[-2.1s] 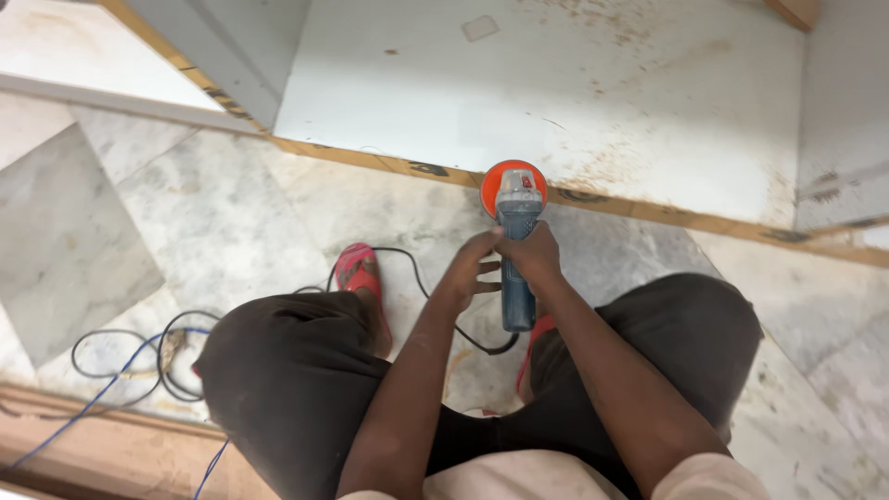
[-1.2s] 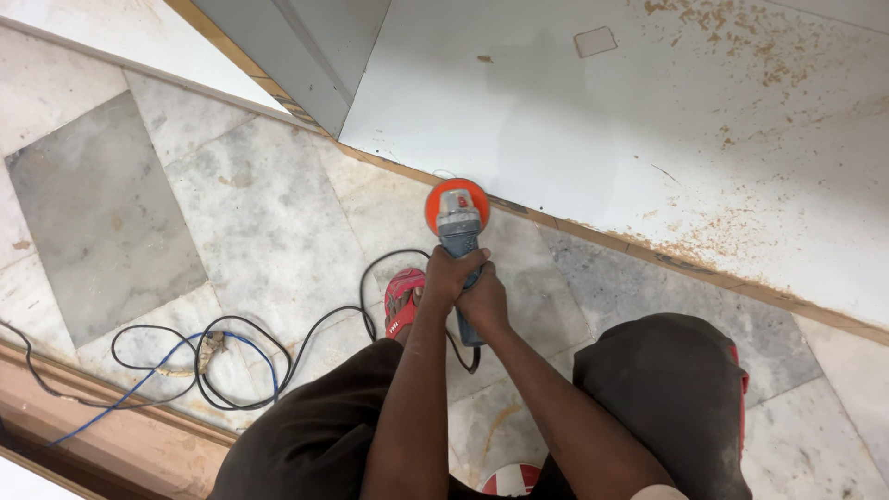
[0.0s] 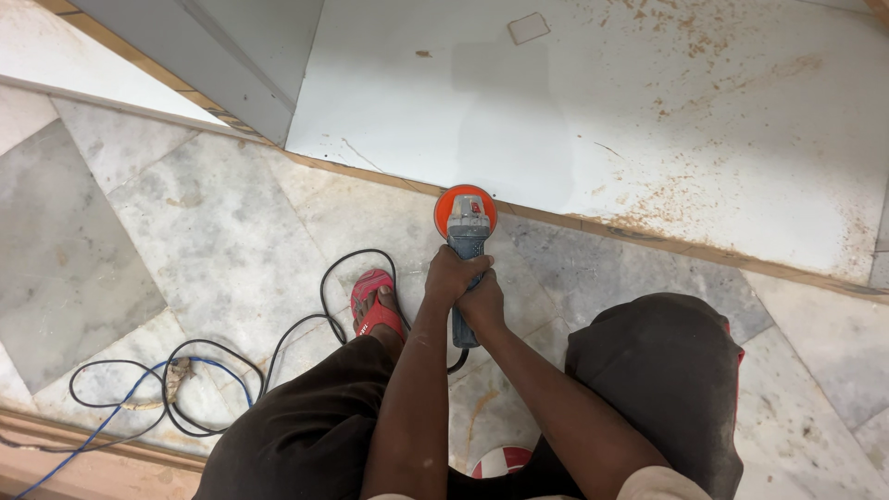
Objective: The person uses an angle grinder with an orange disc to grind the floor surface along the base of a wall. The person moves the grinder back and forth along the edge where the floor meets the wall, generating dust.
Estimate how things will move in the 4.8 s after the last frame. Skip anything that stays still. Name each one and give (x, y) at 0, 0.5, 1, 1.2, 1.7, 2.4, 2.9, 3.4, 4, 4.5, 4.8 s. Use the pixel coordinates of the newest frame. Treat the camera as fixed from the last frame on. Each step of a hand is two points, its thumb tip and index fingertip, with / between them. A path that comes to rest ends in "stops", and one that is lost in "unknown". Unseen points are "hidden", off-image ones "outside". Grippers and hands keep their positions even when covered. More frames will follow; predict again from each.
angle grinder with orange disc: (467, 246) (508, 253) (536, 227) (539, 223) (534, 231) (436, 238) (397, 238) (414, 241) (439, 244) (435, 244) (401, 233)
left hand: (491, 261)/(460, 262) (531, 271)/(494, 260) (508, 216)/(536, 225) (508, 214)/(547, 220) (499, 209)/(541, 221) (463, 254)/(456, 261) (420, 250)/(411, 255) (437, 256)/(422, 262) (463, 263)/(441, 266) (457, 265)/(439, 263) (424, 248)/(411, 253)
right hand: (447, 287)/(472, 276) (485, 288)/(507, 276) (514, 279)/(523, 254) (520, 288)/(527, 249) (514, 294)/(526, 248) (430, 280)/(452, 265) (390, 277)/(413, 265) (400, 276)/(425, 265) (423, 280)/(444, 274) (418, 280)/(437, 273) (386, 269)/(413, 260)

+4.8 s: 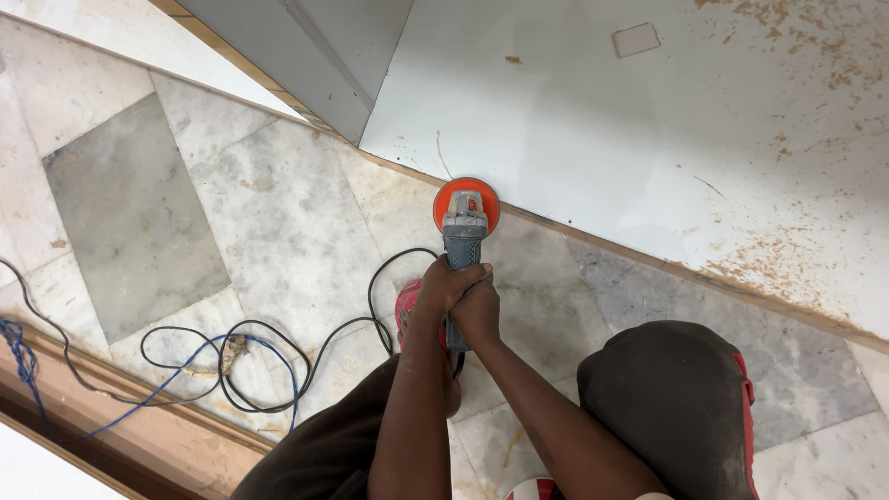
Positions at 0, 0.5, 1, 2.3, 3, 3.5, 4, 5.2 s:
angle grinder with orange disc: (463, 247) (481, 257) (473, 249) (545, 276) (581, 291) (614, 306) (647, 317) (709, 332)
left hand: (486, 269)/(469, 268) (501, 283)/(482, 277) (493, 271)/(474, 268) (566, 305)/(547, 300) (605, 320)/(582, 318) (640, 337)/(614, 331) (674, 350)/(646, 340) (727, 374)/(689, 354)
right hand: (442, 283)/(471, 275) (453, 293)/(478, 286) (447, 282)/(477, 275) (514, 307)/(536, 304) (553, 318)/(573, 317) (582, 329)/(609, 331) (618, 338)/(630, 339) (671, 347)/(694, 353)

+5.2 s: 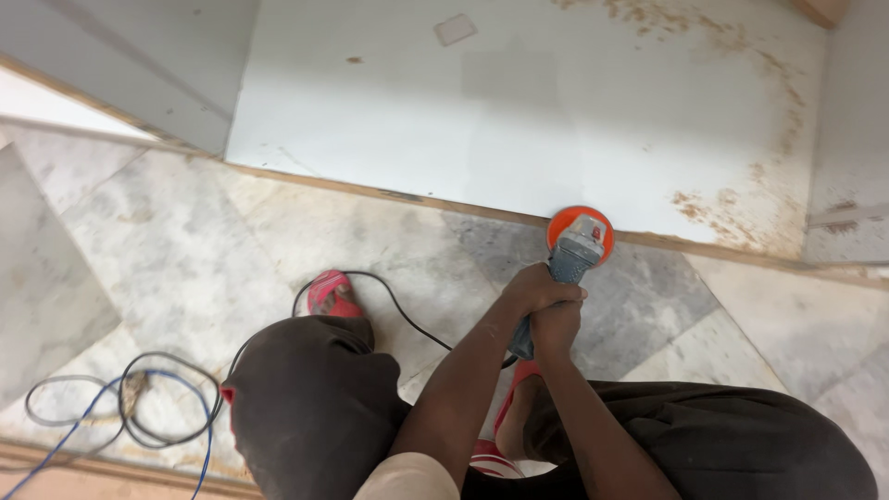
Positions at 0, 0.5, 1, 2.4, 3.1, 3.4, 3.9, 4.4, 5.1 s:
angle grinder with orange disc: (567, 267) (380, 239) (342, 236) (387, 241) (349, 235) (357, 236) (379, 240) (399, 243) (432, 247)
left hand: (582, 297)/(560, 291) (399, 251)/(396, 259) (360, 243)/(361, 256) (405, 250)/(400, 260) (368, 239)/(367, 251) (375, 241)/(373, 253) (399, 248)/(395, 260) (418, 252)/(411, 260) (454, 260)/(444, 271)
right hand: (538, 286)/(562, 289) (367, 278)/(393, 266) (332, 271)/(361, 259) (376, 275)/(402, 265) (341, 269)/(371, 255) (349, 271)/(379, 258) (366, 274)/(395, 261) (383, 278)/(413, 266) (415, 280)/(440, 272)

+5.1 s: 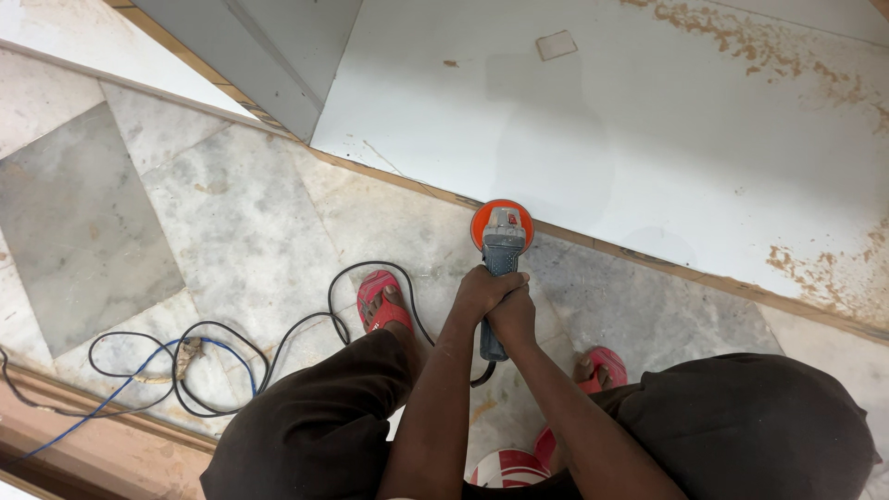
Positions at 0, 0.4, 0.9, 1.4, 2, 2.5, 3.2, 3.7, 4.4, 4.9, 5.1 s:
angle grinder with orange disc: (500, 261) (515, 267) (525, 272) (538, 276) (559, 283) (582, 292) (624, 300) (518, 266) (504, 258) (529, 265) (537, 268)
left hand: (523, 278)/(507, 286) (538, 285)/(520, 293) (549, 291)/(528, 300) (561, 296)/(538, 302) (583, 306)/(560, 310) (606, 316)/(579, 316) (646, 330)/(609, 322) (542, 285)/(523, 291) (529, 274)/(511, 284) (554, 285)/(535, 289) (561, 288)/(541, 292)
right hand: (479, 291)/(502, 286) (493, 294)/(516, 290) (503, 302)/(522, 298) (515, 306)/(540, 302) (534, 313)/(557, 313) (556, 319)/(578, 318) (599, 327)/(606, 325) (499, 297)/(522, 289) (485, 287)/(510, 282) (507, 293)/(531, 289) (517, 294)/(539, 292)

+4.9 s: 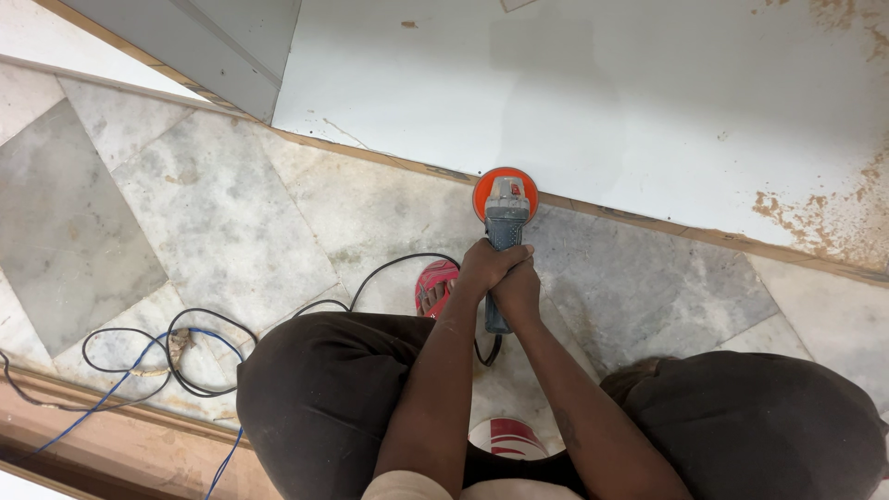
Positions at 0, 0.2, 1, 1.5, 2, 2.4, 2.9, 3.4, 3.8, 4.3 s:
angle grinder with orange disc: (504, 233) (513, 235) (548, 244) (566, 250) (576, 254) (593, 258) (617, 263) (647, 271) (659, 274) (666, 277)
left hand: (529, 251)/(513, 257) (537, 253)/(520, 260) (572, 266)/(552, 268) (590, 273)/(568, 274) (602, 276)/(581, 279) (618, 284)/(592, 281) (641, 292)/(613, 290) (670, 301)/(638, 295) (682, 306)/(647, 297) (690, 310)/(651, 299)
right hand: (483, 263)/(509, 257) (493, 263)/(517, 260) (524, 274)/(548, 274) (540, 279)/(567, 279) (549, 284)/(574, 281) (566, 285)/(587, 284) (590, 287)/(609, 290) (618, 292)/(632, 297) (629, 295)/(640, 300) (633, 298)/(647, 304)

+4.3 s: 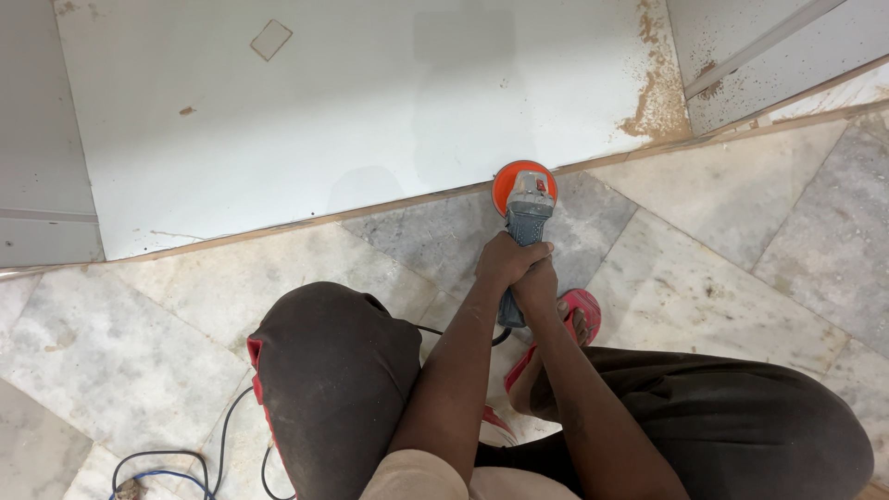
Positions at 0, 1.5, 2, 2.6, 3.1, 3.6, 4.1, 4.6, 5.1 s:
angle grinder with orange disc: (525, 226) (559, 223) (531, 229) (478, 239) (416, 253) (350, 261) (367, 258) (378, 258) (398, 253)
left hand: (550, 248)/(525, 251) (585, 247)/(555, 246) (556, 249)/(528, 254) (503, 254)/(490, 268) (440, 263)/(436, 276) (370, 265)/(373, 279) (388, 263)/(391, 275) (400, 264)/(400, 276) (421, 261)/(415, 276)
right hand: (506, 259)/(527, 256) (538, 254)/(553, 249) (513, 263)/(531, 256) (469, 275)/(491, 264) (413, 290)/(438, 272) (355, 297)/(379, 270) (369, 295)/(394, 274) (377, 296)/(404, 272) (398, 290)/(423, 272)

